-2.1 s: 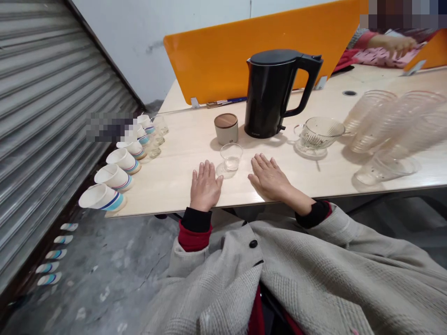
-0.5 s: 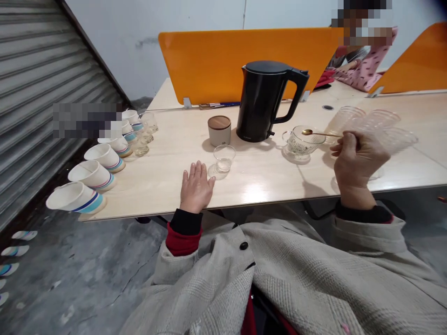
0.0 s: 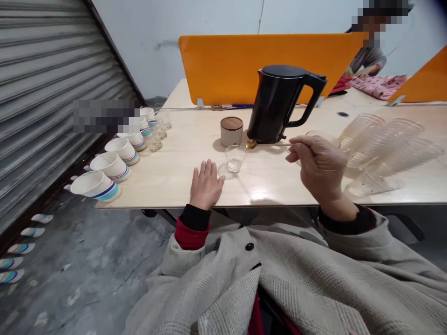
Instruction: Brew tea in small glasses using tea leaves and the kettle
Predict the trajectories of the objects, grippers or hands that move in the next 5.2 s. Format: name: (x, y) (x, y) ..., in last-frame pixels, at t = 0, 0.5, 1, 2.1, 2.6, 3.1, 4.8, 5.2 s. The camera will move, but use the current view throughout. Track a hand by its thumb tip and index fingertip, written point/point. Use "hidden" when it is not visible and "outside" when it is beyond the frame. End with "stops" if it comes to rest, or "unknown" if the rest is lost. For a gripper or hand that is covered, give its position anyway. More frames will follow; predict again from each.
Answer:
small gold spoon: (271, 143) (241, 158) (242, 157) (329, 143) (328, 147) (326, 150) (324, 145) (332, 137)
right hand: (297, 144)/(289, 143) (249, 146)/(247, 154) (249, 146)/(247, 154) (351, 142)/(341, 145) unknown

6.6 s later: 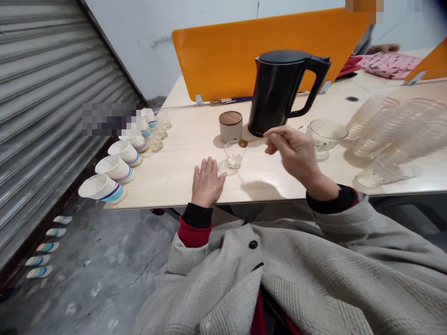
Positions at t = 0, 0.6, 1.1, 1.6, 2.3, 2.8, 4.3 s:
small gold spoon: (258, 140) (329, 135) (337, 138) stops
right hand: (270, 133)/(265, 137) (343, 130)/(335, 129) (322, 155)/(340, 135) (243, 173)/(249, 153) (242, 173)/(250, 154) unknown

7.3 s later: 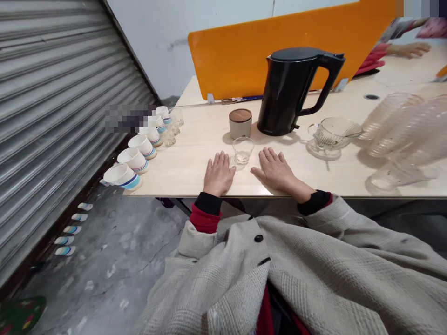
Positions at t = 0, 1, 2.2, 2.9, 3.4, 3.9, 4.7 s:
clear plastic cup: (242, 151) (244, 151) (165, 149) (163, 148) stops
left hand: (233, 166)/(227, 155) (223, 172)/(213, 163) (223, 179)/(220, 181) stops
right hand: (252, 168)/(260, 153) (238, 157)/(246, 139) (163, 154)/(170, 144) stops

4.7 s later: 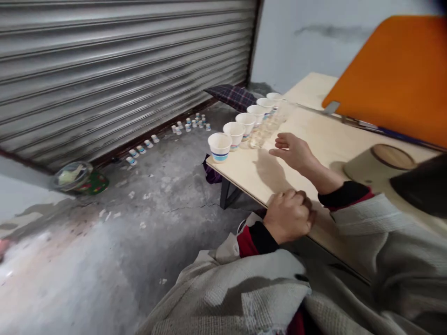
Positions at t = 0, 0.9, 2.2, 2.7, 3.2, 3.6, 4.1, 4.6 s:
clear plastic cup: hidden outside outside outside hidden (438, 220) (371, 197) (370, 199)
left hand: (318, 212)/(307, 208) (309, 204)/(308, 197) (308, 203)/(307, 196) (309, 203)/(306, 196) (311, 204)/(309, 197) stops

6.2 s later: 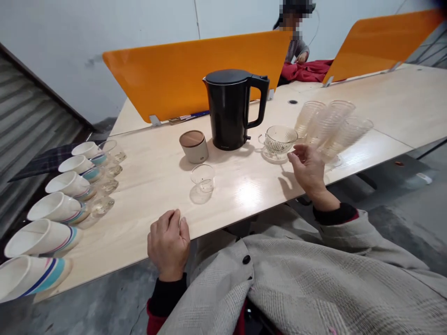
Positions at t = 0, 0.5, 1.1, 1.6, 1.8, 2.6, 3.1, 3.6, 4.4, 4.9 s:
grey ceramic tea canister: (195, 150) (195, 150) (195, 150) (195, 151) (196, 138) (207, 218) (209, 213) (215, 209) (214, 206) (213, 206)
round wooden lid: (192, 139) (192, 139) (192, 139) (191, 138) (196, 125) (210, 206) (209, 206) (235, 173) (257, 178) (257, 178)
left hand: (181, 218)/(181, 210) (182, 218)/(181, 210) (183, 217)/(181, 211) (184, 218)/(181, 211) (185, 218)/(182, 211) (219, 226)/(200, 207) (222, 219)/(200, 198) (228, 220)/(201, 201) (226, 216)/(198, 200) (224, 216)/(196, 201)
right hand: (288, 153)/(294, 149) (289, 149)/(299, 144) (206, 141)/(209, 124) (187, 150)/(187, 133) (190, 139)/(192, 118) (203, 227)/(195, 192) (198, 225)/(195, 191) (226, 186)/(223, 162) (273, 166)/(279, 155) (287, 140)/(287, 141)

